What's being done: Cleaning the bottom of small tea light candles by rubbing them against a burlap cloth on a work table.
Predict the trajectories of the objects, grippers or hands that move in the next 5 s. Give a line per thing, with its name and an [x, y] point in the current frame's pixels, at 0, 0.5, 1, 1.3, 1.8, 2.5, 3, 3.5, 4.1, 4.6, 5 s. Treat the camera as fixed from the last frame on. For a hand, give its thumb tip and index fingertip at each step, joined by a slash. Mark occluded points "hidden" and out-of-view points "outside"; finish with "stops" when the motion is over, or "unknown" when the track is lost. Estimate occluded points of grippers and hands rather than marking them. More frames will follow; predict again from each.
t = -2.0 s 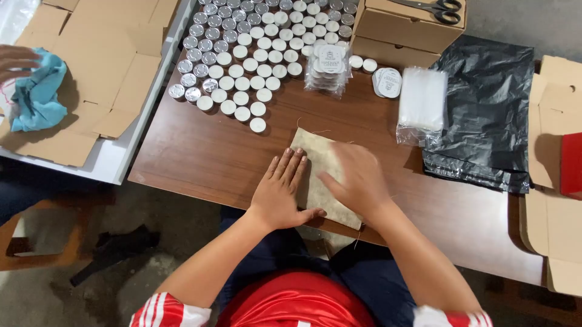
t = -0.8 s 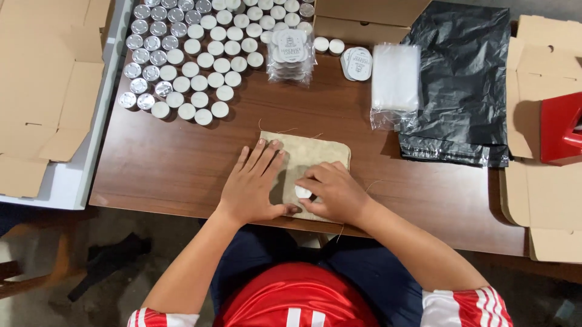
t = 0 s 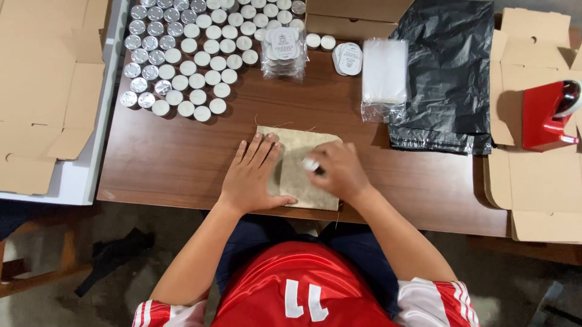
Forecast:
white tea light candle in a metal cup: [312, 165] [305, 181] [313, 167] [312, 159] [301, 178] [308, 168] [300, 171] [302, 176] [304, 181] [307, 169] [297, 186]
right hand: [307, 173]/[305, 157] [302, 188]/[295, 174] [311, 173]/[312, 159] [312, 163]/[313, 152] [296, 184]/[293, 169] [308, 172]/[311, 157] [297, 176]/[298, 165] [300, 186]/[295, 174] [301, 184]/[295, 174] [307, 176]/[302, 163] [294, 191]/[289, 179]

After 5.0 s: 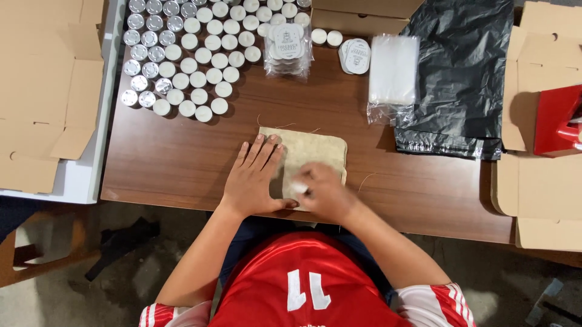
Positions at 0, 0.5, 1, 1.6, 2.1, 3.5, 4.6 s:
white tea light candle in a metal cup: [299, 187] [316, 166] [309, 175] [325, 155] [303, 184] [305, 182] [303, 179]
right hand: [296, 192]/[291, 180] [311, 173]/[307, 159] [303, 183]/[295, 166] [322, 161]/[323, 149] [300, 189]/[292, 178] [302, 189]/[300, 177] [300, 186]/[300, 172]

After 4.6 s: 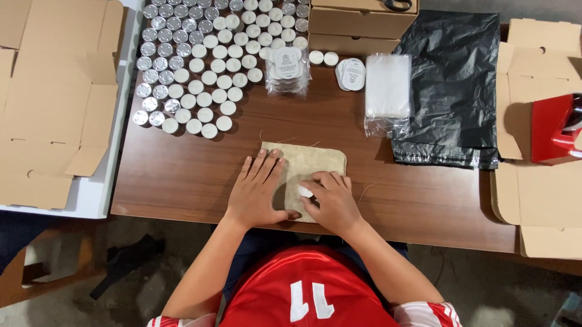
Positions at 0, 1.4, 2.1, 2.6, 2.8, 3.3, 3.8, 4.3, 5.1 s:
white tea light candle in a metal cup: [306, 191] [305, 198] [306, 197] [319, 170] [303, 185] [297, 186] [300, 174] [292, 192] [323, 187]
right hand: [302, 198]/[302, 184] [302, 203]/[299, 191] [301, 203]/[297, 188] [318, 177]/[314, 162] [303, 191]/[302, 176] [301, 188]/[295, 174] [301, 182]/[297, 167] [290, 198]/[284, 187] [317, 191]/[314, 177]

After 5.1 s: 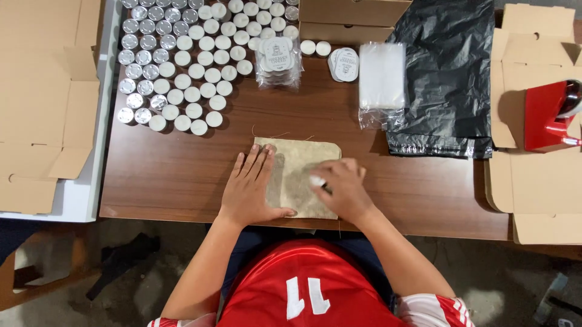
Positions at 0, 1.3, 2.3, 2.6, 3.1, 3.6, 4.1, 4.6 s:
white tea light candle in a metal cup: [317, 182] [318, 179] [325, 171] [321, 175] [312, 193] [319, 174] [317, 173] [321, 146]
left hand: [292, 216]/[273, 152] [314, 234]/[299, 165] [315, 232]/[299, 166] [314, 233]/[298, 165] [312, 231]/[297, 166] [313, 233]/[297, 166] [311, 227]/[306, 186] [309, 226]/[305, 187]
right hand: [312, 186]/[308, 172] [315, 187]/[312, 174] [319, 181]/[318, 168] [318, 184]/[312, 166] [315, 208]/[296, 185] [317, 181]/[314, 165] [314, 179]/[310, 164] [321, 156]/[316, 141]

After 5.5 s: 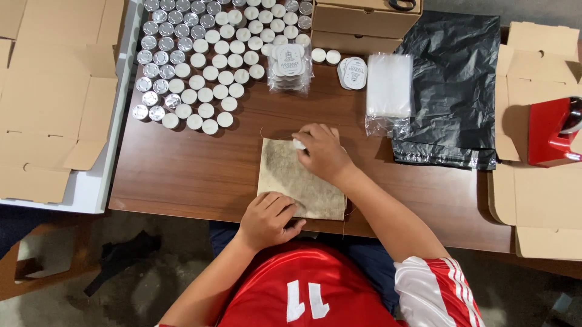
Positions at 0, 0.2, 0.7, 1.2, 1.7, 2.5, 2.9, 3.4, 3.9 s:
white tea light candle in a metal cup: [300, 144] [279, 168] [272, 155] [272, 150] [283, 191] [311, 191] [312, 195] [341, 187] [352, 183]
left hand: [305, 220]/[296, 207] [302, 221]/[296, 206] [291, 234]/[289, 215] [290, 233]/[289, 214] [292, 231]/[290, 214] stops
right hand: [299, 152]/[296, 140] [279, 176]/[272, 164] [275, 166]/[268, 152] [272, 159]/[264, 142] [285, 199]/[277, 189] [307, 197]/[302, 180] [307, 203]/[304, 188] [337, 197]/[333, 183] [347, 189]/[346, 176]

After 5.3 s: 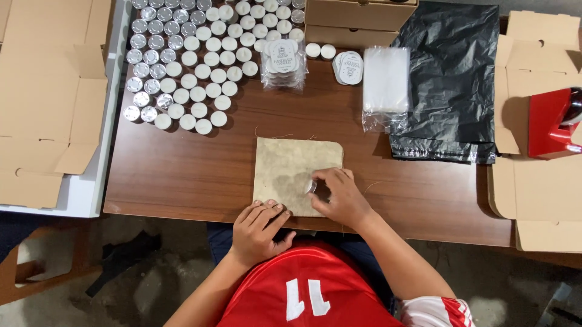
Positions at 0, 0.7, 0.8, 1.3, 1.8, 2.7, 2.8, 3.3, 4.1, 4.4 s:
white tea light candle in a metal cup: [312, 186] [308, 188] [306, 190] [311, 176] [313, 175] [306, 184] [305, 184] [309, 180] [307, 179] [308, 175]
left hand: [295, 231]/[289, 213] [300, 206]/[289, 163] [301, 204]/[289, 163] [306, 206]/[288, 162] stops
right hand: [309, 196]/[312, 179] [302, 193]/[306, 180] [302, 195]/[305, 183] [307, 180]/[312, 168] [310, 179]/[309, 170] [301, 191]/[303, 177] [303, 190]/[304, 177] [305, 186]/[305, 171] stops

